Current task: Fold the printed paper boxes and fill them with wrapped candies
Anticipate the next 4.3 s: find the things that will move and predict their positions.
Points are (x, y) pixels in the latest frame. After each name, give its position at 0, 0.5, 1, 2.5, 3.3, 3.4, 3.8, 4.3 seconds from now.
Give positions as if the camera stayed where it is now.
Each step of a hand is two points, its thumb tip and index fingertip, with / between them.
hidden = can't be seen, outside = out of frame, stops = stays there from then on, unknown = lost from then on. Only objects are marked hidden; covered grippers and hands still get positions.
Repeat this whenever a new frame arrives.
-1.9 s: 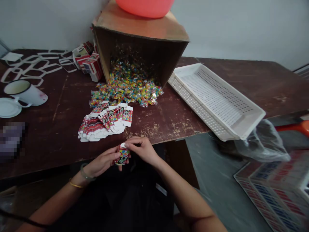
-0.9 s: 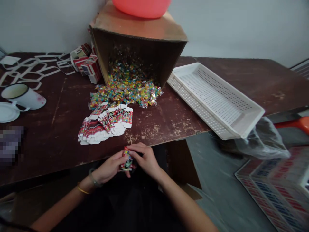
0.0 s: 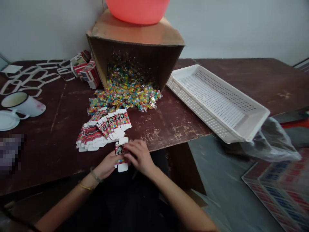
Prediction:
colorful printed paper box: (122, 155) (119, 164) (121, 185) (97, 166) (125, 166) (125, 166) (127, 170) (129, 168)
left hand: (127, 154)/(127, 152) (130, 165)/(126, 168) (122, 182)/(122, 175) (107, 162)/(113, 155) (132, 166)/(132, 160) (128, 159)/(132, 159) (128, 161)/(134, 162) (129, 164)/(135, 159)
right hand: (124, 160)/(121, 152) (126, 162)/(125, 161) (126, 178)/(125, 175) (154, 134)/(154, 127) (129, 155)/(126, 153) (131, 155)/(127, 153) (129, 161)/(127, 153) (131, 157)/(127, 155)

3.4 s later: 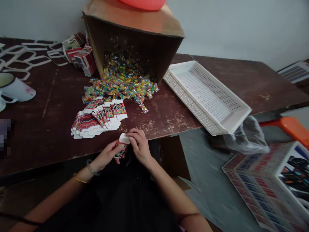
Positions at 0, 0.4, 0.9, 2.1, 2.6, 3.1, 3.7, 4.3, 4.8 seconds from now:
colorful printed paper box: (120, 110) (120, 110) (120, 110) (119, 108) (116, 142) (116, 154) (118, 175) (115, 175) (114, 172)
left hand: (124, 144)/(127, 145) (124, 146)/(129, 147) (125, 148)/(130, 145) (117, 138)/(122, 136) (124, 143)/(125, 137) (125, 155)/(121, 156) (114, 172)/(115, 172) (114, 178)/(121, 167) (118, 177)/(125, 166)
right hand: (127, 140)/(123, 139) (125, 146)/(123, 139) (127, 141)/(123, 140) (125, 117)/(121, 111) (120, 148)/(117, 142) (122, 150)/(122, 150) (122, 171)/(121, 168) (116, 173)/(110, 172) (121, 174)/(113, 174)

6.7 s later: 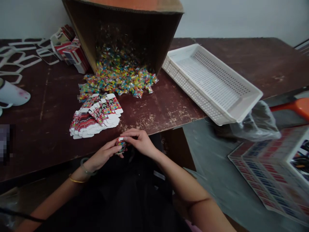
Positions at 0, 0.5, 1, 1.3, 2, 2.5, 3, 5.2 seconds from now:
colorful printed paper box: (121, 146) (166, 145) hidden hidden hidden hidden hidden hidden
colorful printed paper box: (114, 104) (114, 104) (114, 104) (113, 101) (117, 127) (109, 141) (118, 161) (100, 151)
left hand: (121, 143)/(126, 141) (122, 141)/(128, 137) (107, 129)/(116, 129) (117, 133)/(124, 132) (115, 120)/(122, 122) (117, 135)/(118, 130) (126, 166)/(124, 164) (98, 150)/(99, 139)
right hand: (124, 138)/(119, 136) (157, 134)/(153, 132) (122, 118)/(118, 115) (119, 109)/(115, 104) (133, 131)/(131, 132) (113, 152)/(111, 143) (122, 160)/(121, 159) (144, 107)/(144, 99)

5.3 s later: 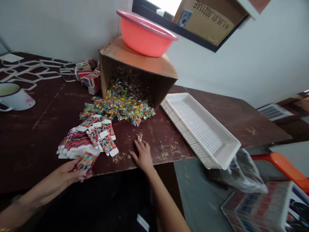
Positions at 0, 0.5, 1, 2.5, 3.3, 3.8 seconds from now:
colorful printed paper box: (85, 164) (108, 169) (108, 178) (108, 174) (161, 185) hidden
colorful printed paper box: (109, 144) (109, 144) (109, 144) (109, 144) (109, 144) (101, 175)
clear-wrapped candy packet: (140, 137) (131, 165) hidden hidden hidden hidden
left hand: (89, 170)/(93, 160) (113, 178)/(114, 168) (111, 186)/(116, 175) (109, 174)/(115, 172) (108, 162)/(111, 161) (107, 175)/(107, 173)
right hand: (132, 151)/(135, 140) (131, 171)/(127, 170) (113, 166)/(114, 163) (113, 168)/(109, 164) (124, 161)/(125, 148) (101, 178)/(100, 169)

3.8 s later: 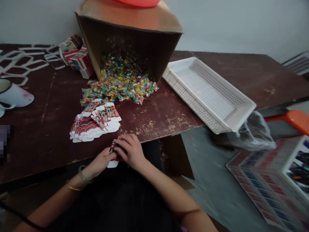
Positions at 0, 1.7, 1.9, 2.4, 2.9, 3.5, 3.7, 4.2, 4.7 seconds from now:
colorful printed paper box: (114, 153) (118, 181) (112, 177) (107, 182) (87, 172) (121, 145) (118, 147) (116, 149) (116, 149)
clear-wrapped candy packet: hidden hidden hidden hidden hidden (126, 136) (119, 138) hidden hidden
clear-wrapped candy packet: hidden hidden hidden hidden hidden (133, 133) (130, 134) (122, 135) (122, 135)
left hand: (119, 152)/(119, 150) (116, 179)/(121, 167) (113, 175)/(119, 167) (111, 184)/(117, 166) (90, 164)/(96, 156) (124, 149)/(126, 138) (124, 151)/(126, 141) (115, 138)/(125, 145) (117, 144)/(124, 143)
right hand: (114, 154)/(112, 147) (115, 183)/(115, 179) (112, 178)/(110, 182) (121, 162)/(115, 158) (135, 122)/(137, 111) (135, 135)/(133, 131) (122, 142)/(121, 140) (123, 142)/(122, 139) (119, 144)/(114, 141)

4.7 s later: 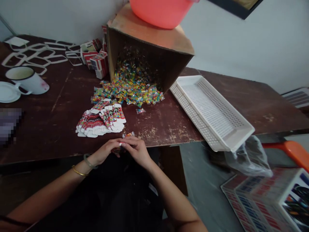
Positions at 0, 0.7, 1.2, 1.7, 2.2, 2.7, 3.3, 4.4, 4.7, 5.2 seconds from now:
colorful printed paper box: (119, 113) (119, 113) (119, 113) (119, 113) (114, 117) (105, 140) (117, 156) (107, 178) (99, 189) (102, 190)
left hand: (121, 144)/(127, 144) (119, 142)/(122, 141) (109, 136)/(113, 137) (110, 137)/(115, 137) (109, 136)/(113, 135) (111, 137)/(113, 134) (126, 156)/(118, 160) (110, 171)/(114, 180) (104, 175)/(114, 174) (103, 178)/(115, 171)
right hand: (124, 144)/(119, 140) (138, 143)/(134, 139) (125, 123)/(122, 122) (118, 115)/(117, 115) (117, 120)/(118, 118) (111, 142)/(109, 138) (121, 151)/(120, 152) (107, 178)/(107, 177) (104, 170)/(105, 181) (107, 174)/(102, 179)

